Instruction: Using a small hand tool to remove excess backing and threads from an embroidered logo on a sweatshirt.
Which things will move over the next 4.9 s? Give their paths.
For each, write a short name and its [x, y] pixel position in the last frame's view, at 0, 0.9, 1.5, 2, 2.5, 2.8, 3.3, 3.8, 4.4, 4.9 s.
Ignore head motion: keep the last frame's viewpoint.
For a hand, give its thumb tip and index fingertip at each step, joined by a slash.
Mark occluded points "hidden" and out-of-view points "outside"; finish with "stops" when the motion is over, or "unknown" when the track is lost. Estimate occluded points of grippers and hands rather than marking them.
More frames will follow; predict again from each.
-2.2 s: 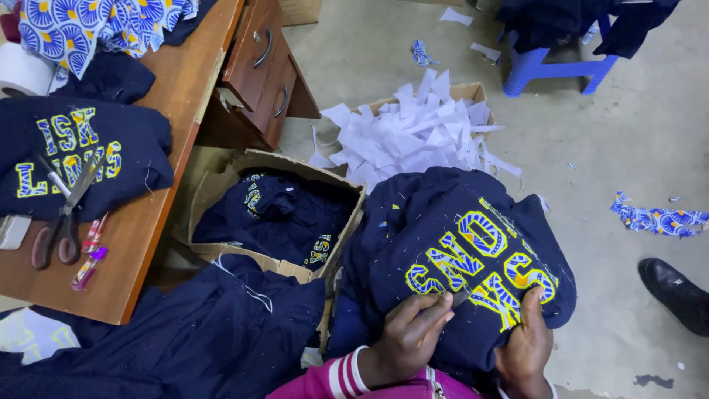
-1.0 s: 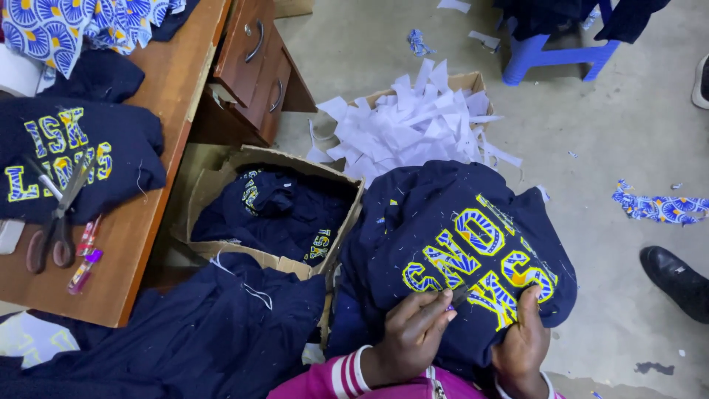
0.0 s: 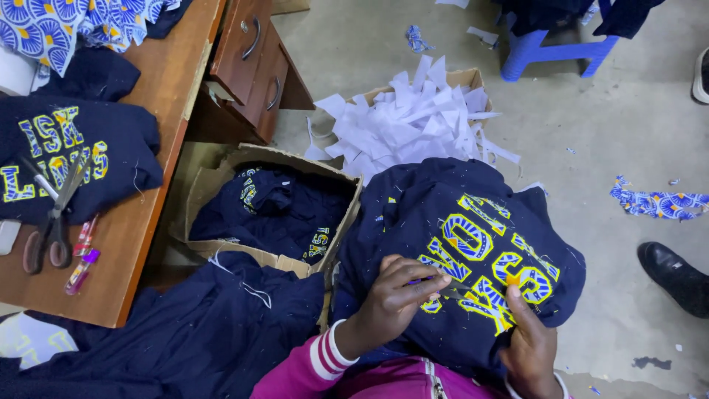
left hand: [437, 289]/[448, 281] [442, 292]/[453, 284] [438, 290]/[457, 296] [440, 286]/[452, 286] [446, 288]/[461, 286] [437, 286]/[449, 282] [436, 280]/[449, 276] [439, 292]/[452, 288] [437, 294]/[455, 292] [440, 294]/[457, 290]
right hand: [507, 299]/[517, 277] [497, 289]/[515, 258] [496, 289]/[511, 261] [491, 289]/[509, 258] [491, 291]/[505, 264] [491, 308]/[497, 281] [486, 314]/[491, 289] [495, 297]/[506, 270] [490, 289]/[507, 258] [489, 296]/[504, 265]

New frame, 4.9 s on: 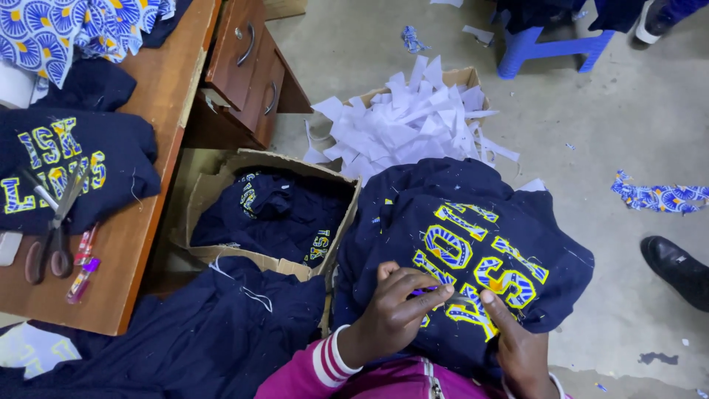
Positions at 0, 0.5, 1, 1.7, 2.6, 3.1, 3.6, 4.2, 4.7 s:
small purple thread snips: [443, 295] [441, 296] [447, 290] [454, 295] [471, 296] [469, 306] [479, 324] [470, 295] [471, 290]
left hand: [434, 293]/[451, 290] [436, 296]/[447, 293] [444, 293]/[454, 288] [453, 301]/[461, 287] [462, 293]/[477, 288] [463, 306]/[478, 300] [465, 321]/[487, 319] [469, 296]/[478, 282] [467, 289]/[479, 281]
right hand: [485, 294]/[499, 264] [500, 303]/[508, 278] [523, 289]/[523, 258] [526, 294]/[533, 266] [510, 281]/[509, 247] [521, 280]/[525, 253] [519, 279]/[521, 252] [531, 290]/[544, 257] [532, 288]/[542, 257]

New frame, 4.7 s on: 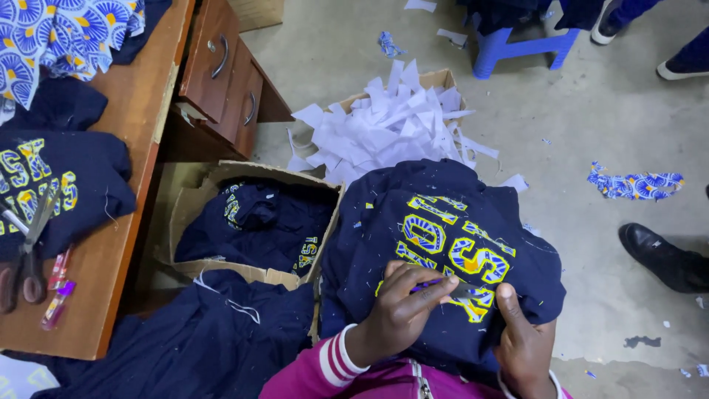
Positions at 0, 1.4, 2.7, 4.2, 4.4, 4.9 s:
navy sweatshirt with ISK LIONS logo: [439, 258] [437, 259] [436, 260] [433, 261] [433, 262] [422, 261]
small purple thread snips: [448, 288] [450, 294] [438, 277] [436, 282] [437, 280] [442, 376]
left hand: [444, 288]/[454, 279] [447, 295]/[454, 286] [428, 283]/[439, 271] [421, 283]/[443, 278] [430, 282]/[444, 274] [459, 385]/[471, 374]
right hand: [505, 283]/[514, 252] [513, 286]/[522, 256] [514, 305]/[516, 289] [486, 304]/[496, 272] [487, 306]/[500, 271] [440, 326]/[431, 319]

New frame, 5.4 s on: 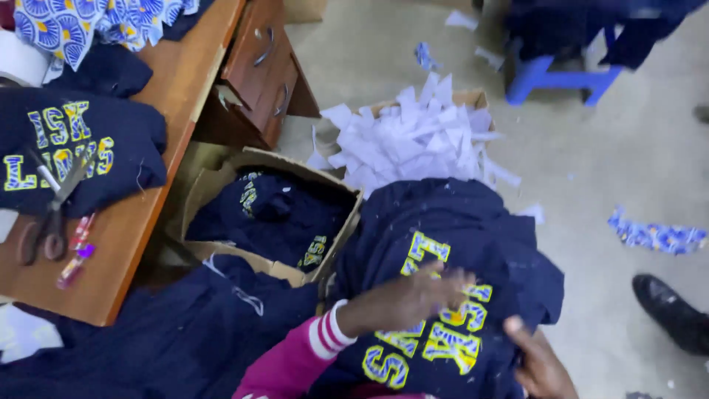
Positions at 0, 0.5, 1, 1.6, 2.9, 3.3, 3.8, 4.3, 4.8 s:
small purple thread snips: [450, 355] [451, 314] [444, 284] [436, 253] [443, 273] [439, 270] [427, 252] [431, 275] [430, 276]
left hand: [446, 301]/[470, 290] [443, 329]/[468, 320] [397, 246]/[414, 220] [434, 264]/[443, 240] [430, 281]/[447, 261] [434, 281]/[442, 257] [425, 265]/[431, 242] [423, 284]/[431, 266] [419, 280]/[432, 268]
right hand: [509, 311]/[481, 295] [479, 281]/[468, 273] [471, 301]/[470, 282] [473, 299]/[472, 283] [475, 303]/[477, 284] [468, 313]/[477, 285] [461, 303]/[443, 296] [471, 315]/[469, 296] [481, 313]/[470, 297]

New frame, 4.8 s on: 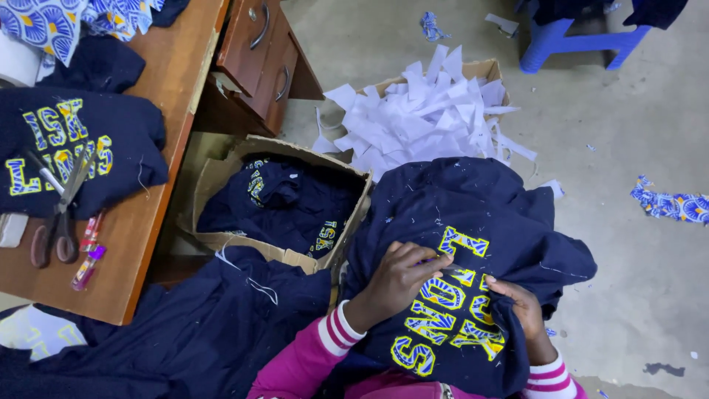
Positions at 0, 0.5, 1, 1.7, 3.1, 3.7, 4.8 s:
small purple thread snips: [449, 266] [446, 268] [436, 260] [435, 275] [453, 288] [448, 271] [445, 255]
left hand: [437, 271]/[451, 258] [438, 269]/[449, 258] [431, 266]/[441, 251] [428, 283]/[439, 267] [445, 295]/[453, 279] [437, 277]/[448, 264] [439, 259]/[445, 243]
right hand: [501, 300]/[489, 283] [494, 300]/[491, 282] [501, 287]/[493, 281] [495, 292]/[489, 278] [504, 291]/[483, 281] [505, 303]/[501, 290] [511, 346]/[498, 305]

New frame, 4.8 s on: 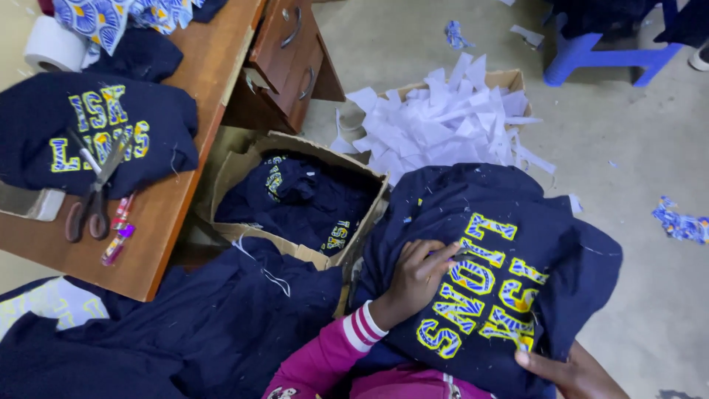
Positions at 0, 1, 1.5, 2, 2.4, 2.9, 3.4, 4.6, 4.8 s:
small purple thread snips: [458, 257] [457, 304] [459, 292] [461, 283] [466, 281] [467, 291] [470, 299] [462, 317] [465, 317]
left hand: [451, 262]/[458, 245] [456, 308]/[465, 297] [458, 293]/[463, 284] [461, 292]/[471, 278] [462, 290]/[470, 276] [466, 301]/[479, 286] [467, 303]/[481, 295] [461, 324]/[468, 306] [461, 320]/[475, 311]
right hand: [518, 352]/[507, 312] [525, 385]/[476, 325] unknown

